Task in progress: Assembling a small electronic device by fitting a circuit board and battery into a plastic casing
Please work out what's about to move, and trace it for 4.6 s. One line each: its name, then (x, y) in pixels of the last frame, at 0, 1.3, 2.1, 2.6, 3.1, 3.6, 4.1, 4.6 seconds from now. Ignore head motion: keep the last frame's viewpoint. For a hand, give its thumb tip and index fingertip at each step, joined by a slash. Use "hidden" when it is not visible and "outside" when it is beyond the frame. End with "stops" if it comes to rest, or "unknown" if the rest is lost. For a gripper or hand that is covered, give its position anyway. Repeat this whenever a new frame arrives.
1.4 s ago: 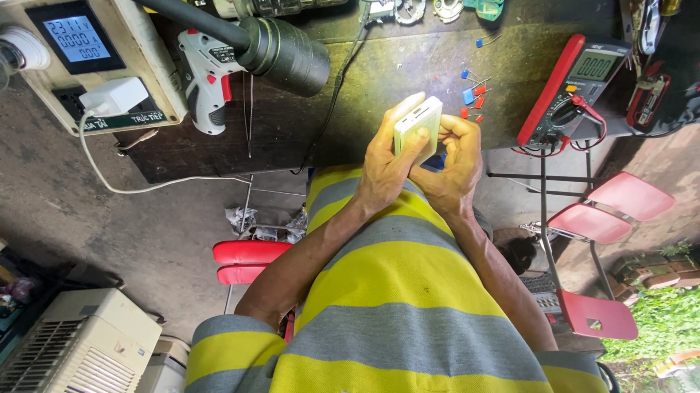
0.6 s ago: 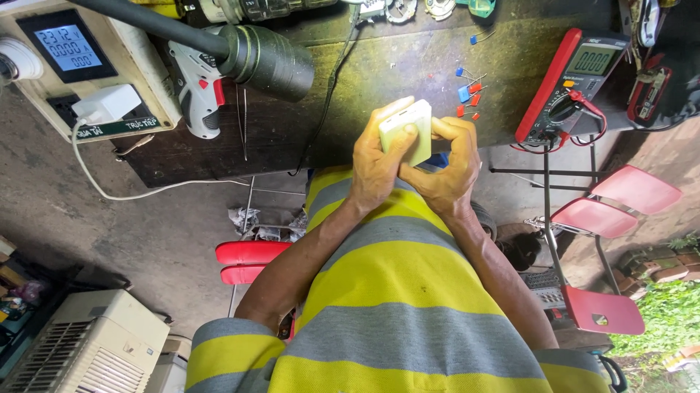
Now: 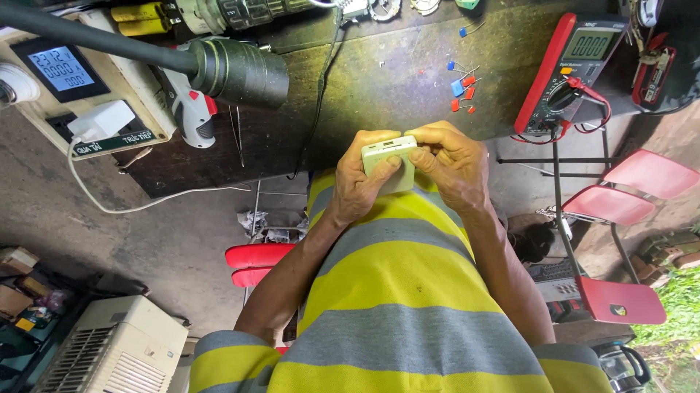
pale green power bank body with circuit board and coil: (388, 155) (386, 161) (383, 162) (366, 162) (369, 161) (395, 177) stops
flat pale green plastic cover: (390, 170) (388, 176) (385, 177) (370, 165) (371, 166) (398, 189) hidden hidden
left hand: (400, 159)/(395, 138) (399, 164)/(392, 142) (398, 164)/(389, 142) (367, 141)/(360, 125) (368, 150)/(349, 129) (403, 178)/(396, 158) (408, 184)/(385, 167) (402, 182)/(379, 168)
right hand: (407, 150)/(409, 134) (404, 154)/(407, 141) (402, 156)/(407, 143) (387, 172)/(400, 143) (390, 173)/(402, 160) (410, 177)/(416, 155) (409, 179)/(418, 163) (414, 179)/(418, 169)

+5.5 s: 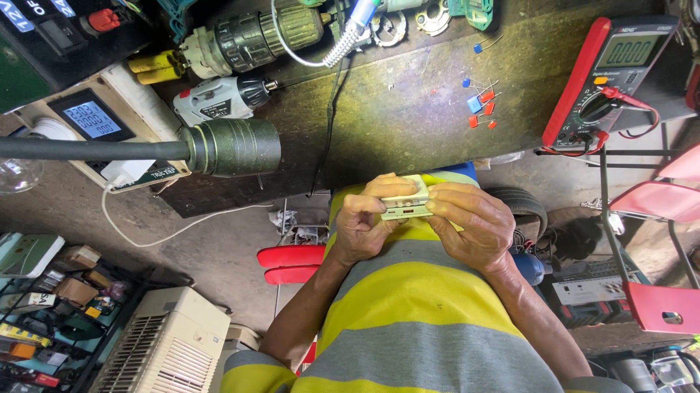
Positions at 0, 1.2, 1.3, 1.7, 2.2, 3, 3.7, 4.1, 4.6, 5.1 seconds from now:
pale green power bank body with circuit board and coil: (405, 201) (415, 168) (414, 167) (407, 173) (395, 181) (397, 191) (405, 189) (408, 188) (406, 192) (408, 200)
flat pale green plastic cover: hidden (422, 173) (422, 171) (436, 172) (494, 139) (530, 81) stops
small red capacitor: hidden hidden hidden (414, 144) (402, 154) (407, 162) (417, 161) (429, 150) (446, 135) (463, 120)
left hand: (409, 221)/(386, 213) (381, 164)/(395, 160) (383, 159)/(402, 149) (370, 146)/(397, 128) (381, 169)/(385, 142) (380, 174)/(394, 149) (396, 171)/(405, 143) (398, 173)/(406, 145) (393, 176)/(399, 148) (398, 185)/(406, 160)
right hand: (423, 211)/(428, 206) (398, 188)/(440, 147) (398, 189)/(440, 146) (416, 189)/(431, 149) (477, 153)/(497, 116) (497, 89)/(561, 72) (432, 169)/(440, 147) (423, 165)/(423, 158) (440, 149)/(452, 135) (425, 181)/(429, 163)

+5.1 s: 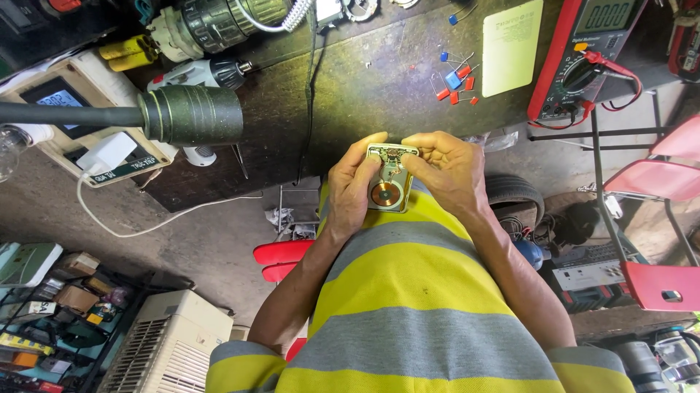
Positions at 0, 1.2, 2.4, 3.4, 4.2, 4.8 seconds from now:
left hand: (378, 161)/(386, 136) (379, 177)/(373, 165) (389, 183)/(377, 179) (393, 192)/(382, 185) (388, 176)/(375, 167) (385, 175)/(373, 165)
right hand: (406, 157)/(409, 138) (409, 178)/(408, 170) (410, 182)/(411, 178) (415, 177)/(419, 174) (409, 170)/(416, 162) (402, 170)/(406, 156)

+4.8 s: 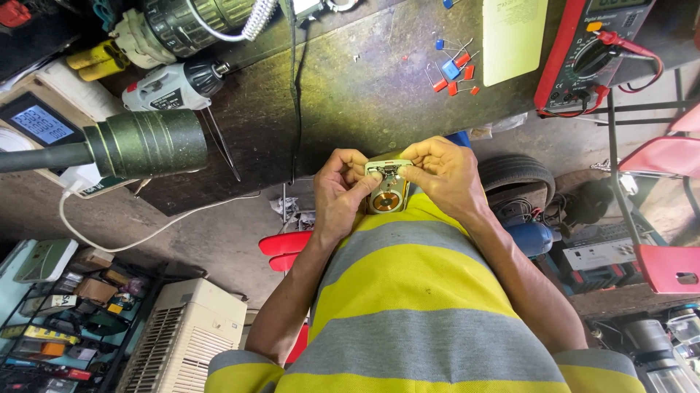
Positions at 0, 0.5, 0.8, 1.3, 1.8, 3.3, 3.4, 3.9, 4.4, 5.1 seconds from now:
pale green power bank body with circuit board and coil: (387, 186) (386, 185) (387, 186) (386, 187) (389, 168) (379, 161) (381, 172) (383, 159) (389, 160) (391, 159)
left hand: (379, 175)/(366, 165) (375, 181)/(366, 166) (374, 178)/(366, 166) (371, 178)/(364, 165) (378, 180)/(369, 193) (369, 183)/(355, 183) (368, 179)/(353, 176) (357, 150)/(346, 139) (376, 171)/(366, 145) (381, 178)/(368, 147)
right hand: (397, 170)/(401, 154) (398, 176)/(405, 157) (398, 175)/(405, 158) (398, 177)/(405, 159) (412, 170)/(422, 167) (401, 178)/(413, 175) (401, 175)/(420, 163) (397, 166)/(399, 140) (405, 166)/(408, 143) (404, 165)/(412, 144)

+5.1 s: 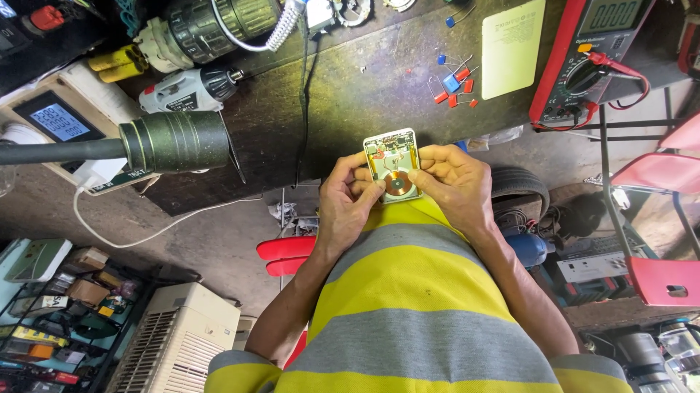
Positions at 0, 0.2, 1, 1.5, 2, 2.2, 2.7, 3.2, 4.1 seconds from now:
left hand: (383, 184)/(372, 154) (380, 183)/(370, 164) (375, 181)/(365, 169) (377, 181)/(366, 169) (382, 180)/(369, 168) (383, 179)/(372, 164) (393, 181)/(389, 160) (393, 181)/(388, 165) (389, 171)/(388, 164)

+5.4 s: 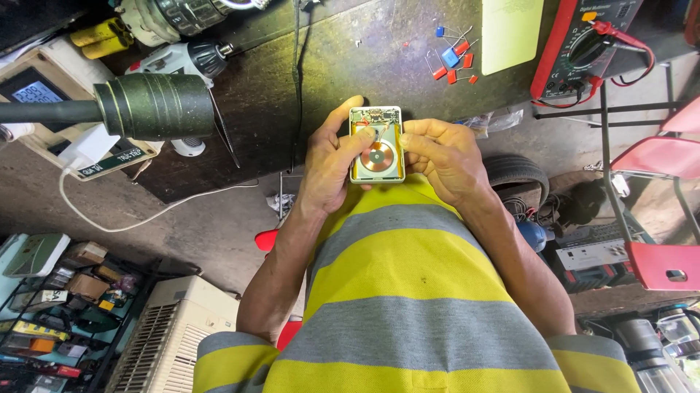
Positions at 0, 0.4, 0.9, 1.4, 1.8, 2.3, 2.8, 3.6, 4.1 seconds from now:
pale green power bank body with circuit board and coil: (376, 144) (375, 141) (361, 132) (358, 127) (324, 143) (384, 167) (405, 178) (392, 166) (381, 167)
flat pale green plastic cover: (511, 27) (511, 27) (514, 12) (451, 48) (459, 38) (489, 122) (434, 128) (420, 124) (413, 133)
left hand: (370, 134)/(359, 103) (367, 141)/(365, 122) (351, 151)/(341, 87) (340, 140)/(337, 87) (288, 150)/(311, 102) (416, 201)/(401, 123) (430, 202)/(421, 136) (418, 185)/(404, 133) (407, 183)/(401, 152)
right hand: (400, 139)/(395, 128) (414, 131)/(419, 111) (478, 27)/outside (522, 23)/(533, 11) (442, 63)/(490, 29) (479, 141)/(498, 93) (434, 137)/(435, 84) (420, 126)/(431, 79) (413, 126)/(421, 80)

